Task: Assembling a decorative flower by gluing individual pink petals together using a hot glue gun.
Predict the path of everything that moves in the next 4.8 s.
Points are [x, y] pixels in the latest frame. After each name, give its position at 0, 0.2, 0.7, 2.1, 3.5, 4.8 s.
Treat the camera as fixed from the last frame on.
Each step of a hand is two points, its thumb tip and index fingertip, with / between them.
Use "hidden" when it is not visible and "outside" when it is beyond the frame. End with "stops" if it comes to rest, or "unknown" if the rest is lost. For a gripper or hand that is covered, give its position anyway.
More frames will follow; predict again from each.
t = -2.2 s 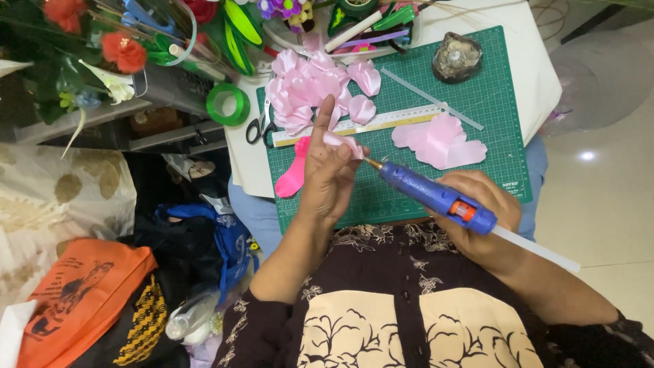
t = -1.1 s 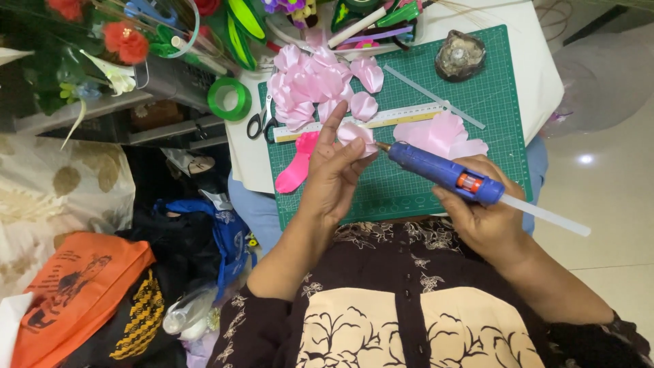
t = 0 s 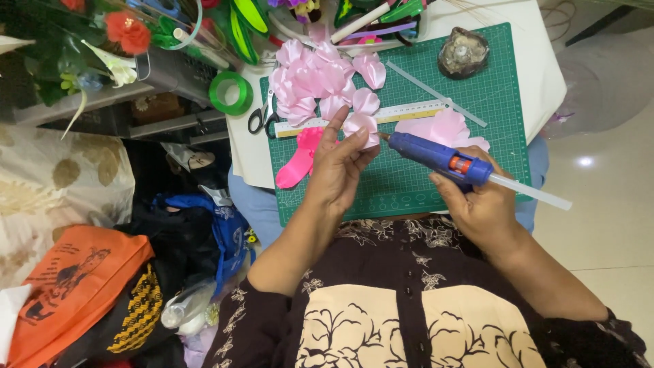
blue hot glue gun: [439, 158] [438, 158] [436, 158] [456, 144] [446, 175] [496, 67]
light pink satin petal: [361, 130] [360, 129] [360, 130] [361, 130] [371, 140] [363, 134]
left hand: [366, 132]/[347, 109] [366, 131]/[348, 109] [366, 131]/[349, 111] [364, 132]/[352, 110] [373, 142]/[369, 120] [366, 137]/[354, 109]
right hand: [440, 172]/[448, 161] [440, 172]/[449, 160] [439, 172]/[448, 160] [442, 159]/[446, 182] [461, 165]/[458, 150] [482, 86]/[493, 82]

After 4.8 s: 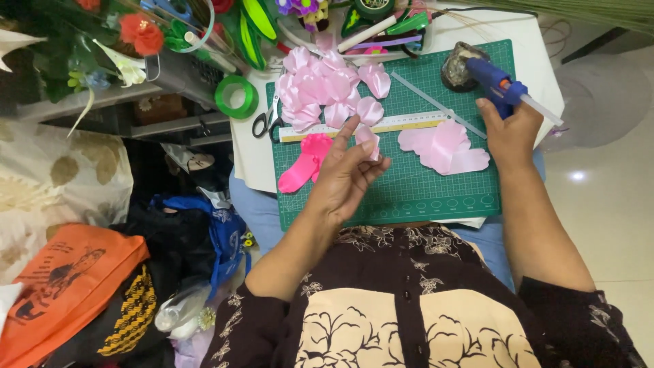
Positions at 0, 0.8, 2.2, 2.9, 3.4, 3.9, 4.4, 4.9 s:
light pink satin petal: [367, 142] [374, 153] [376, 142] [368, 138] [356, 92] [368, 85] [368, 85] hidden
left hand: [370, 144]/[358, 117] [387, 161]/[330, 111] [382, 155]/[345, 120] [374, 146]/[343, 113] [357, 94]/[357, 88] [352, 96]/[336, 67] [398, 163]/[401, 144] [413, 174]/[415, 161]
right hand: [482, 100]/[492, 96] [396, 168]/[394, 157] [387, 154]/[391, 160] [413, 149]/[407, 163] [404, 192]/[405, 183] [454, 169]/[455, 156] [442, 170]/[441, 169] [441, 169]/[444, 169]

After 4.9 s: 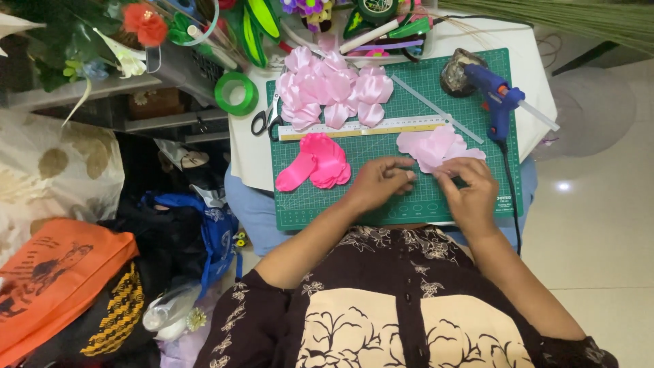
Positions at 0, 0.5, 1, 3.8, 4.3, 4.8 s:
light pink satin petal: [446, 167] [406, 168] [406, 156] [438, 158] [439, 158] [432, 151]
left hand: [410, 175]/[413, 162] [394, 159]/[394, 144] [396, 164]/[398, 147] unknown
right hand: [437, 171]/[441, 170] [409, 178]/[402, 178] [408, 161]/[414, 157] [440, 157]/[444, 159] [442, 157]/[446, 157] [437, 150]/[440, 143]

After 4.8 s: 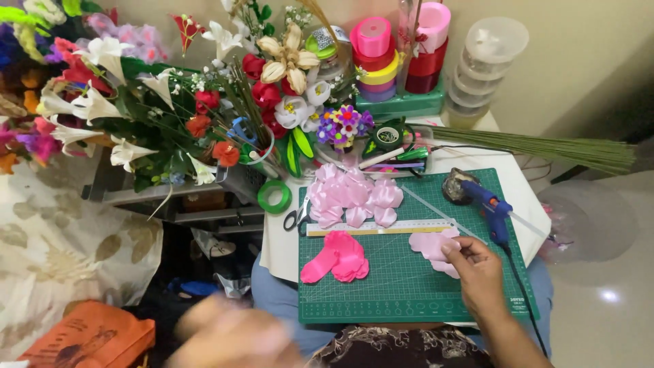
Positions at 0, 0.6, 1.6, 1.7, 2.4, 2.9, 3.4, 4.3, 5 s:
light pink satin petal: [441, 248] [424, 255] [408, 246] stops
left hand: [274, 328]/[226, 349] [422, 263]/[405, 231] [409, 249]/[390, 216] [409, 248]/[391, 216] [405, 248]/[383, 215] [408, 250]/[389, 216] [410, 255]/[385, 216] [407, 255]/[381, 214] [411, 256]/[388, 218]
right hand: [446, 248]/[448, 242] [427, 262]/[437, 240] [413, 265]/[409, 253] [409, 263]/[405, 254] [410, 258]/[408, 260] [417, 254]/[415, 256] [419, 254]/[417, 248] [414, 257]/[410, 256] [416, 253]/[417, 256]

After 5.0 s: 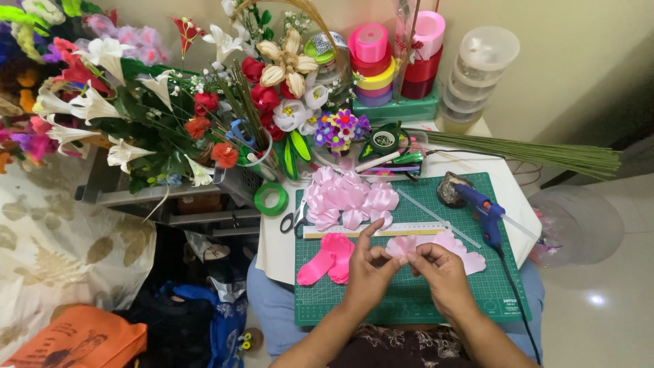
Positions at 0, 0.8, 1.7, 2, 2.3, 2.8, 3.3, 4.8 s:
blue hot glue gun: [481, 204] [481, 204] [481, 204] [482, 204] [481, 203] [466, 255] [451, 268] [450, 308]
light pink satin petal: [402, 247] [404, 248] [390, 248] [384, 243] [384, 244] [377, 234] [376, 239] [373, 261]
left hand: [406, 257]/[383, 220] [410, 263]/[377, 224] [394, 250]/[363, 213] [387, 246]/[367, 212] [387, 248]/[370, 213] [381, 236]/[357, 199] [382, 240]/[350, 199] [371, 259]/[337, 214]
right hand: [411, 255]/[411, 258] [411, 256]/[410, 261] [429, 255]/[426, 250] [482, 233]/[506, 222] [475, 219]/[487, 213] [464, 272]/[455, 262] [450, 284]/[447, 300] [444, 322]/[454, 294]

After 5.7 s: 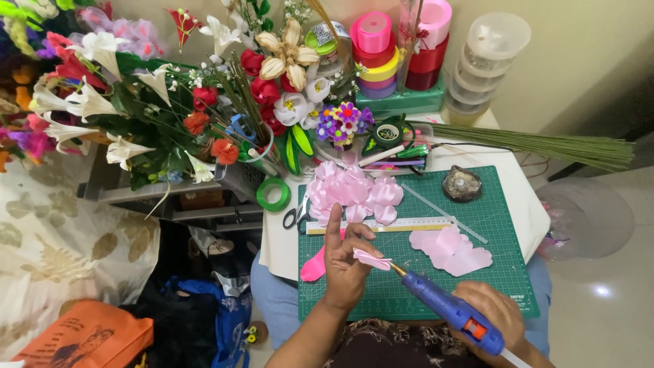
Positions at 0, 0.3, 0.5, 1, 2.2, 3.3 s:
blue hot glue gun: [452, 311] [451, 311] [451, 311] [452, 310] [440, 277] [435, 266]
light pink satin petal: [372, 260] [372, 260] [371, 260] [366, 247] [375, 237] [375, 232]
left hand: [372, 258]/[338, 207] [373, 257]/[338, 208] [370, 259]/[337, 208] [371, 248]/[340, 202] [379, 242]/[352, 212] [379, 236]/[357, 213]
right hand: [448, 326]/[458, 291] [446, 323]/[457, 294] [447, 324]/[457, 293] [447, 320]/[459, 292] [438, 291]/[443, 279] [436, 281]/[440, 272]

